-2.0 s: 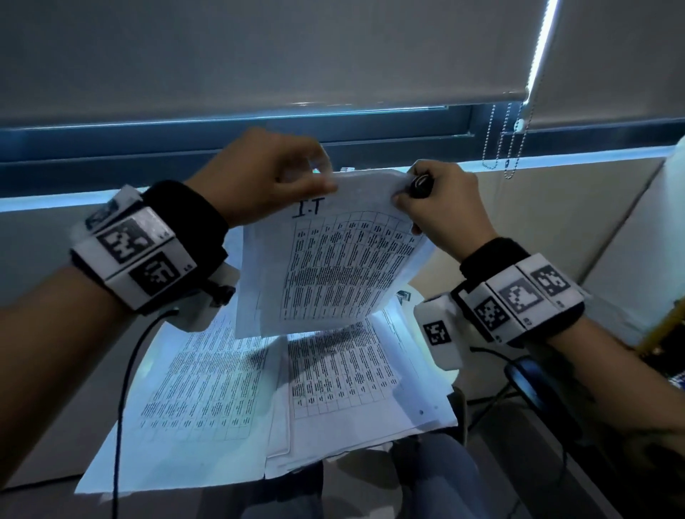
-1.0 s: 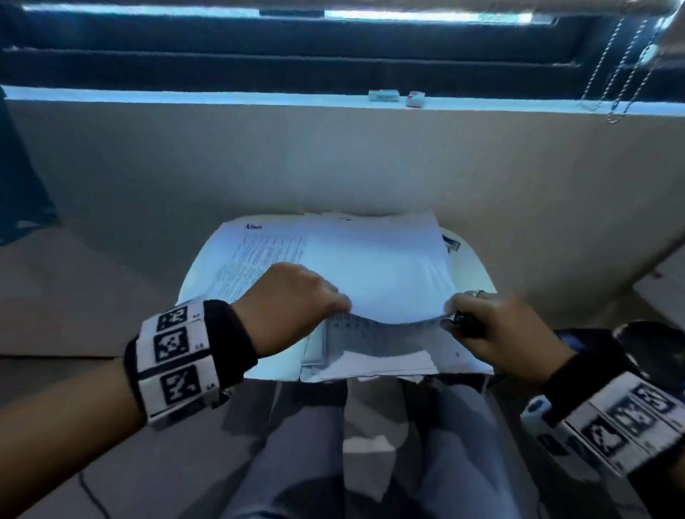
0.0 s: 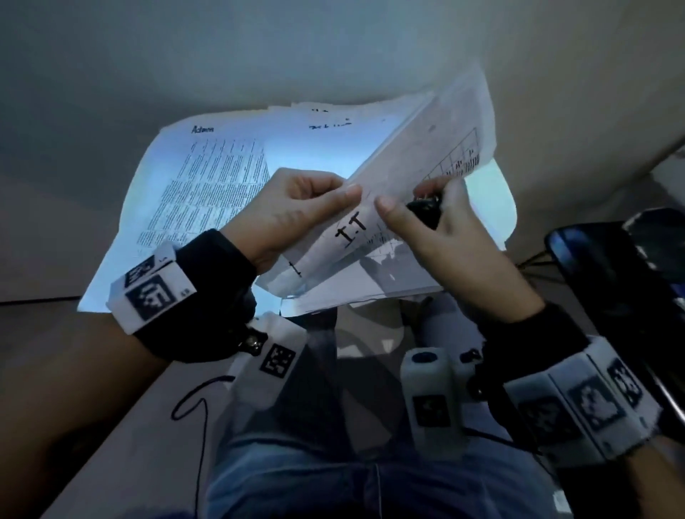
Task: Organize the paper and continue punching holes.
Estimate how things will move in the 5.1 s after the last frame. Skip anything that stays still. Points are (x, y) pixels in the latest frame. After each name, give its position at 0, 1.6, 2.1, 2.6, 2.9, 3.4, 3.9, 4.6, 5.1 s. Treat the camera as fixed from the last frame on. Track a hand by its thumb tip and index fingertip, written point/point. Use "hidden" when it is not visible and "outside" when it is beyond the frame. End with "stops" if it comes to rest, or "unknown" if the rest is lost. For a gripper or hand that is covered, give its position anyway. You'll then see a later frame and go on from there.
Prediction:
paper stack labeled I.T: (401, 177) (408, 154) (414, 151) (413, 151) (415, 148) (426, 152) (405, 142) (377, 159) (398, 150)
small black hole puncher: (426, 211) hidden (399, 207) (415, 204) (404, 209) (408, 212) (422, 216) (383, 221) (369, 227)
left hand: (364, 192)/(368, 207) (347, 196)/(372, 209) (358, 198)/(380, 209) (364, 193)/(380, 209) (366, 187)/(380, 200) (378, 181)/(376, 209) (368, 159)/(358, 187) (345, 174)/(330, 186) (347, 200)/(347, 192)

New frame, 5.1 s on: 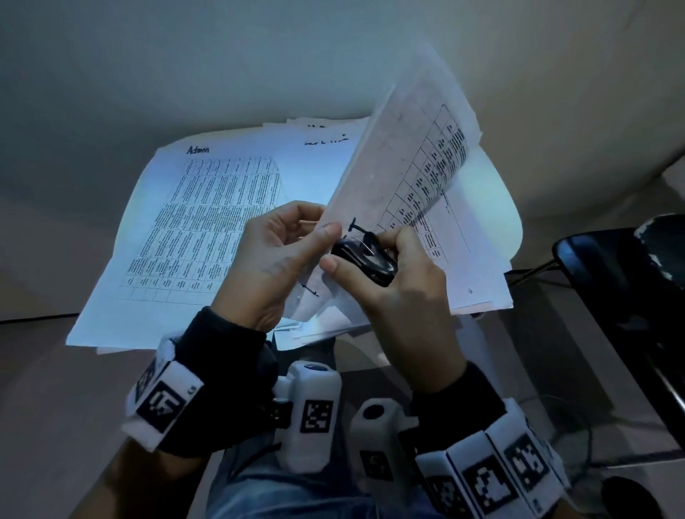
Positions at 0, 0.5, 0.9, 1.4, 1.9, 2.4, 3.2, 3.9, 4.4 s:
paper stack labeled I.T: (394, 177) (410, 167) (403, 167) (410, 168) (413, 175) (412, 180) (378, 174) (363, 126) (348, 88)
small black hole puncher: (366, 257) (355, 254) (356, 251) (375, 245) (387, 252) (387, 264) (449, 220) (508, 142) (511, 24)
left hand: (343, 229)/(342, 221) (340, 217)/(343, 221) (338, 217)/(344, 221) (347, 216)/(354, 218) (356, 228)/(364, 225) (355, 221)/(356, 229) (345, 206)/(336, 186) (279, 147)/(283, 63) (252, 69)/(271, 8)
right hand: (322, 257)/(360, 242) (300, 250)/(359, 238) (300, 247)/(363, 233) (329, 240)/(371, 237) (342, 248)/(370, 250) (350, 260)/(367, 264) (417, 214)/(439, 212) (535, 105)/(492, 109) (438, 63)/(494, 16)

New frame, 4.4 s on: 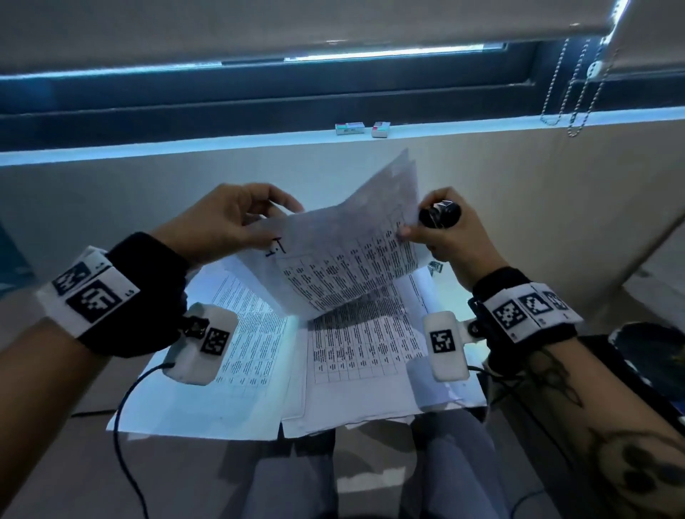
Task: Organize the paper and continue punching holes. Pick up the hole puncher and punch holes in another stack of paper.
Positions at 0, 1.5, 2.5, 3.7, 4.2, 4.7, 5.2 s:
paper stack labeled I.T: (342, 251) (167, 317) stops
paper stack labeled Task List: (364, 345) (364, 345) (364, 345) (374, 312) (390, 312) (375, 270) (369, 198)
small black hole puncher: (439, 215) (421, 313) (428, 327) (464, 312) (478, 318) (477, 250) (439, 90)
left hand: (289, 246)/(301, 214) (192, 287)/(165, 272) (283, 322)/(263, 297) (326, 331)/(291, 295) (342, 317)/(329, 311) (338, 280)/(329, 266) (341, 223)/(323, 206)
right hand: (399, 231)/(428, 211) (407, 275)/(404, 297) (399, 316)/(411, 330) (436, 320)/(458, 324) (452, 329)/(458, 326) (455, 255)/(458, 244) (426, 96)/(429, 91)

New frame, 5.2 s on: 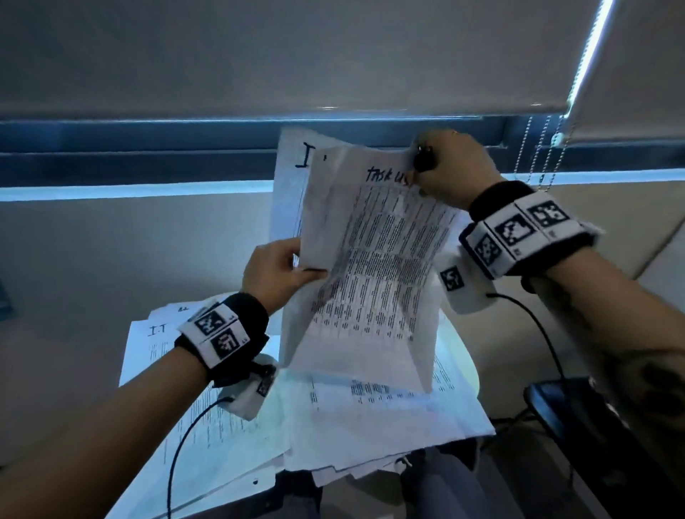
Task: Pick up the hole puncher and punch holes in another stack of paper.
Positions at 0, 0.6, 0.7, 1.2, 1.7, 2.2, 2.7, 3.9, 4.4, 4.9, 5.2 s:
paper stack labeled Task List: (369, 262) (340, 298) (365, 325) (368, 360) (366, 343) (368, 351) (379, 324) (381, 318) (380, 314) stops
small black hole puncher: (425, 158) (467, 335) (459, 332) (423, 318) (438, 300) (384, 326) (374, 342) (377, 337) (384, 336) (392, 338) (389, 338)
left hand: (336, 270)/(319, 253) (300, 293)/(262, 228) (314, 327)/(263, 236) (384, 341)/(367, 295) (359, 304)/(347, 292) (369, 316)/(373, 308) (379, 315)/(361, 315) (374, 307)/(371, 315) (369, 304)/(373, 314) (373, 310)/(378, 315) (373, 311)/(376, 316)
right hand: (414, 162)/(416, 158) (452, 320)/(443, 297) (444, 328)/(433, 308) (410, 324)/(399, 294) (413, 300)/(426, 284) (355, 333)/(383, 310) (344, 345)/(379, 331) (341, 332)/(381, 323) (350, 330)/(381, 325) (358, 332)/(389, 331) (354, 331)/(388, 332)

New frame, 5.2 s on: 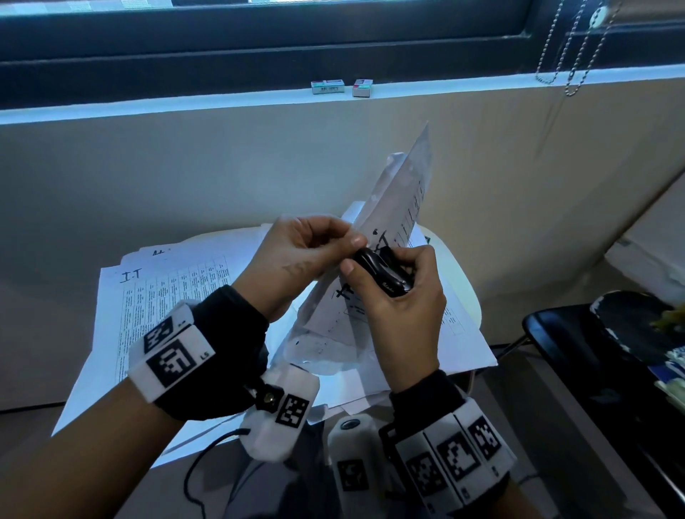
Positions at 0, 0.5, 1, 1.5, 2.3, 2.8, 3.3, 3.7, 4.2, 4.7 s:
paper stack labeled Task List: (375, 235) (368, 245) (362, 260) (368, 256) (371, 244) (365, 242) (362, 245) (377, 246) (385, 240) (387, 239)
small black hole puncher: (383, 270) (388, 275) (422, 282) (418, 290) (380, 275) (359, 276) (366, 279) (350, 280) (344, 280) (345, 272)
left hand: (364, 240)/(367, 246) (368, 244)/(361, 249) (349, 230)/(346, 221) (365, 232)/(359, 217) (354, 225)/(345, 217) (345, 240)/(333, 239) (343, 252)/(323, 253) (341, 255)/(339, 245) (342, 244)/(343, 248) (341, 238)/(347, 247)
right hand: (342, 264)/(382, 263) (346, 263)/(379, 268) (381, 269)/(411, 273) (382, 290)/(409, 273) (348, 277)/(375, 258) (325, 276)/(356, 262) (329, 271)/(363, 260) (314, 280)/(353, 271) (300, 267)/(351, 264) (302, 258)/(349, 259)

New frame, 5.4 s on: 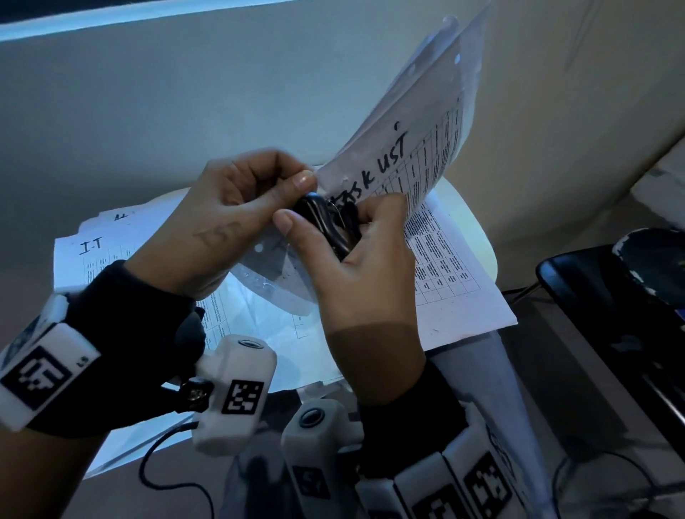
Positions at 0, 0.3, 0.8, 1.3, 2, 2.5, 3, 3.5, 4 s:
paper stack labeled Task List: (380, 171) (375, 172) (382, 182) (382, 183) (372, 187) (361, 201) (344, 189) (316, 174) (273, 55)
small black hole puncher: (331, 223) (340, 222) (348, 228) (355, 221) (360, 247) (413, 248) (487, 189) (468, 82) outside
left hand: (319, 182)/(327, 197) (325, 180)/(322, 196) (328, 194)/(333, 197) (346, 179)/(335, 191) (350, 178)/(337, 193) (322, 175)/(324, 125) (281, 163)/(305, 122) (249, 168)/(262, 110) (184, 87)/(172, 62)
right hand: (274, 211)/(337, 211) (288, 214)/(337, 218) (300, 214)/(342, 228) (325, 211)/(352, 231) (319, 239)/(350, 246) (380, 236)/(410, 248) (451, 195)/(484, 172) (414, 112)/(447, 88) outside

